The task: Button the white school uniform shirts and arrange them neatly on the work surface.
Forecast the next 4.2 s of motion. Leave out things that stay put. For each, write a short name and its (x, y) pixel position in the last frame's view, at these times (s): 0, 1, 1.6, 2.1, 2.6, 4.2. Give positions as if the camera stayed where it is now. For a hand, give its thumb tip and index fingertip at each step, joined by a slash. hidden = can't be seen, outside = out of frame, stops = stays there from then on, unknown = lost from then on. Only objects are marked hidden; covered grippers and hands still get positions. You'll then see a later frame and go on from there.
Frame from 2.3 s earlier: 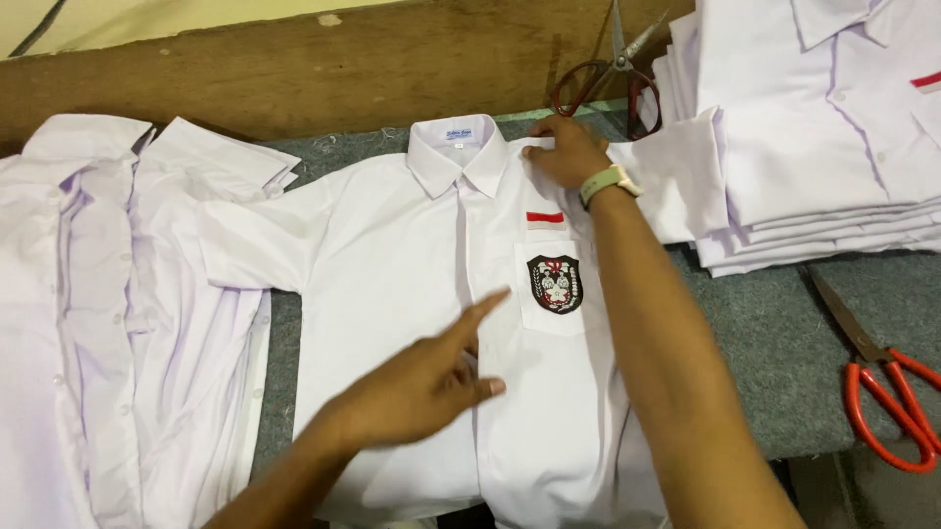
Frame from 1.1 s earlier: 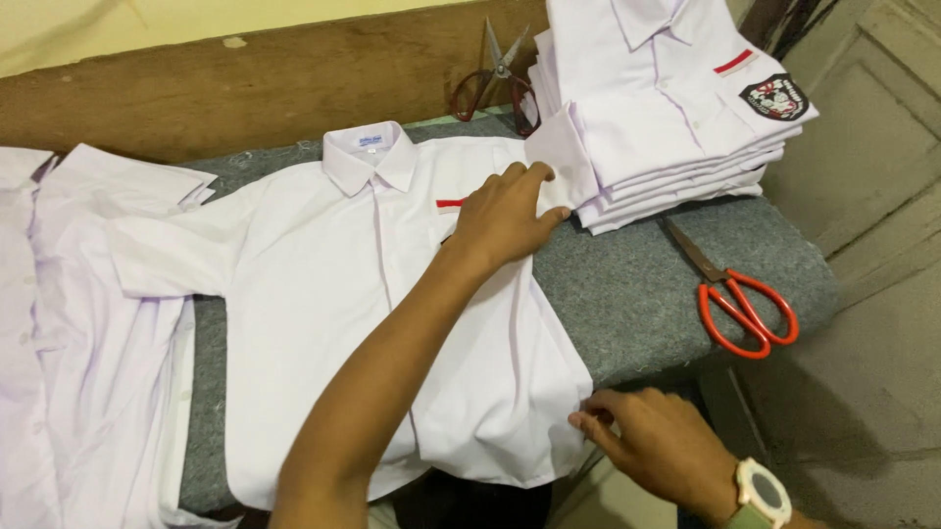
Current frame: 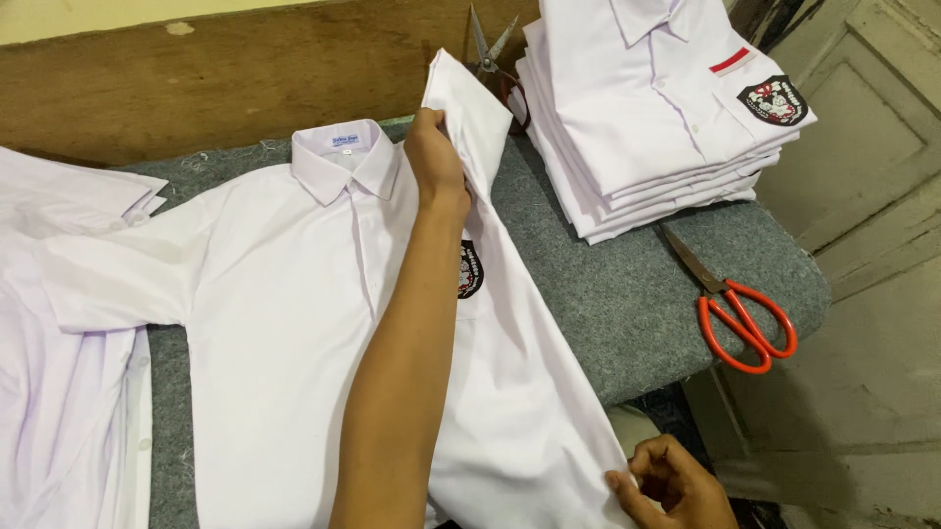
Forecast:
left hand: (435, 115)/(432, 132) (503, 107)/(517, 112) (472, 166)/(457, 142) (483, 164)/(481, 139) (479, 129)/(488, 132) (487, 138)/(491, 141)
right hand: (610, 476)/(637, 477) (611, 475)/(633, 492) (609, 490)/(604, 506) (613, 490)/(594, 472) (612, 468)/(614, 471) (605, 516)/(639, 527)

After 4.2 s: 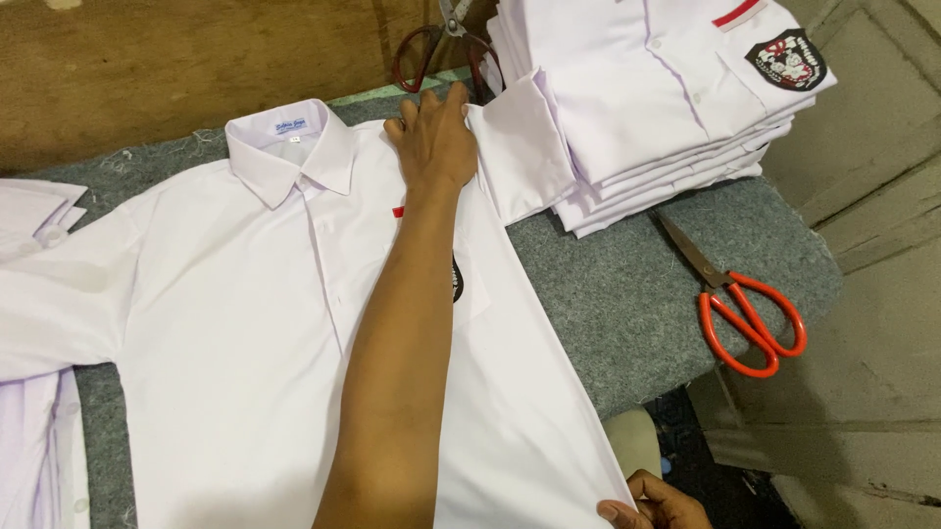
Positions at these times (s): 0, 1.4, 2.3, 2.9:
white short-sleeved uniform shirt with badge: (334, 323) (360, 314) (362, 311) (340, 323)
left hand: (457, 111)/(463, 114) (262, 251)/(252, 220) (156, 187)/(128, 163) (340, 350)/(330, 317)
right hand: (600, 510)/(635, 519) (470, 77)/(470, 60) (426, 132)/(441, 104) (302, 198)/(295, 165)

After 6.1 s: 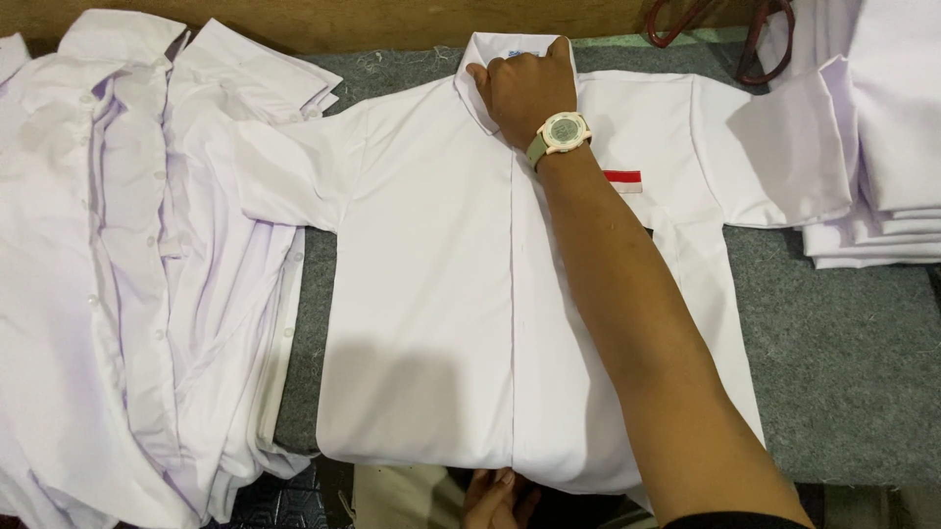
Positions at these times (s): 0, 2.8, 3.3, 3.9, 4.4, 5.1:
white short-sleeved uniform shirt with badge: (515, 272) (530, 281) (545, 279) (572, 281) (565, 262) (563, 258)
right hand: (472, 66)/(508, 97) (483, 68)/(518, 102) (486, 64)/(497, 45) (466, 88)/(461, 76) (512, 70)/(527, 59) (516, 59)/(533, 50)

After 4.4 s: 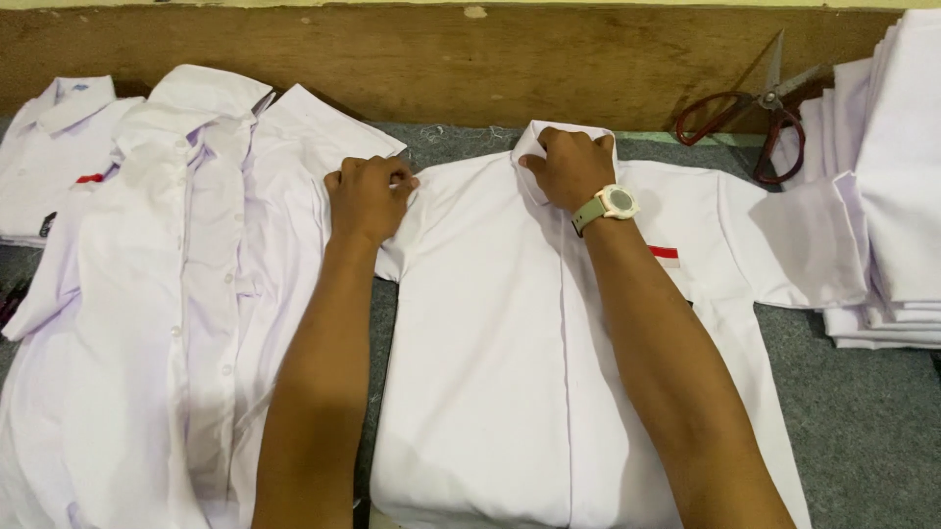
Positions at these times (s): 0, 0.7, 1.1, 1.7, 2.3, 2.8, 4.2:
white short-sleeved uniform shirt with badge: (566, 335) (564, 331) (557, 330) (564, 325) (543, 323) (542, 325) (553, 325)
left hand: (410, 185)/(407, 179) (361, 143)/(333, 163) (319, 105)/(288, 103) (484, 205)/(449, 170) (485, 156)/(476, 149) (477, 149)/(468, 137) (695, 325)/(694, 266)
right hand: (527, 161)/(541, 152) (531, 152)/(547, 145) (522, 148)/(542, 149) (579, 88)/(576, 107) (677, 170)/(678, 167) (677, 167)/(685, 165) (787, 49)/(788, 45)

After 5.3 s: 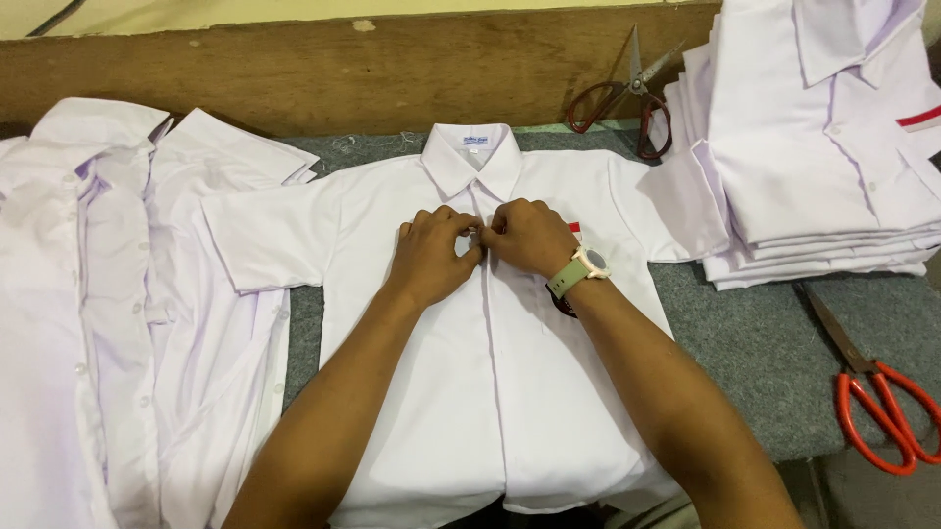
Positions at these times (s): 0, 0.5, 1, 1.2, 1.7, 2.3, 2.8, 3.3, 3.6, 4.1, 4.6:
left hand: (477, 247)/(477, 230) (478, 239)/(480, 231) (473, 240)/(480, 228) (474, 239)/(478, 228) (477, 235)/(479, 226) (475, 240)/(480, 216) (475, 241)/(481, 216) (481, 233)/(478, 221) (473, 233)/(473, 221) (474, 237)/(473, 204) (473, 234)/(472, 214)
right hand: (481, 236)/(498, 245) (492, 233)/(497, 246) (492, 234)/(495, 243) (493, 233)/(494, 240) (493, 224)/(494, 238) (492, 222)/(490, 228) (489, 221)/(487, 229) (488, 239)/(494, 224) (484, 241)/(493, 226) (490, 244)/(490, 232) (485, 242)/(488, 223)

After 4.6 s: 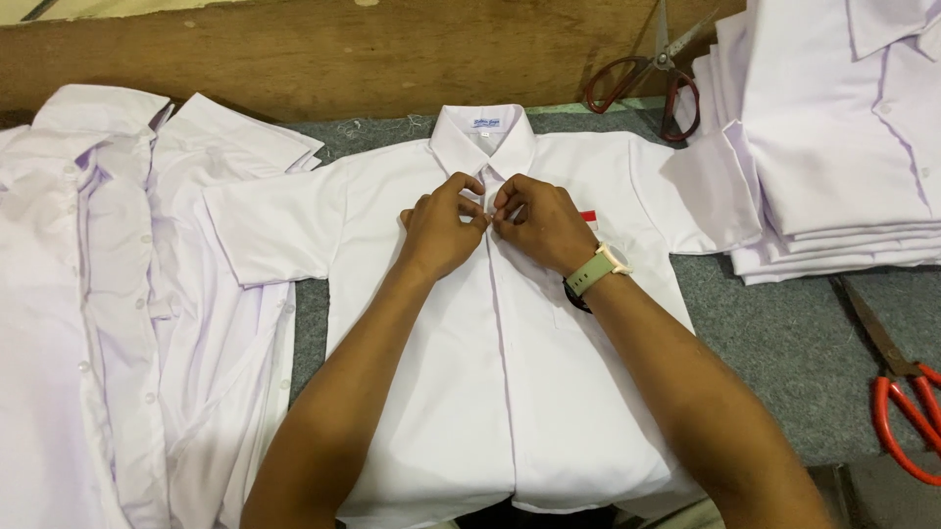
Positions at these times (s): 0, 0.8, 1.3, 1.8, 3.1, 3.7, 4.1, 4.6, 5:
left hand: (483, 218)/(482, 197) (479, 222)/(479, 207) (479, 224)/(482, 220) (478, 224)/(483, 220) (500, 267)/(463, 276) (496, 293)/(491, 310) (494, 291)/(482, 306) (490, 325)/(487, 333) (474, 246)/(474, 237)
right hand: (496, 226)/(499, 207) (500, 230)/(496, 219) (496, 225)/(494, 220) (498, 222)/(499, 222) (477, 167)/(485, 155) (474, 167)/(487, 152) (473, 168)/(488, 134) (472, 189)/(493, 118) (475, 170)/(506, 111)

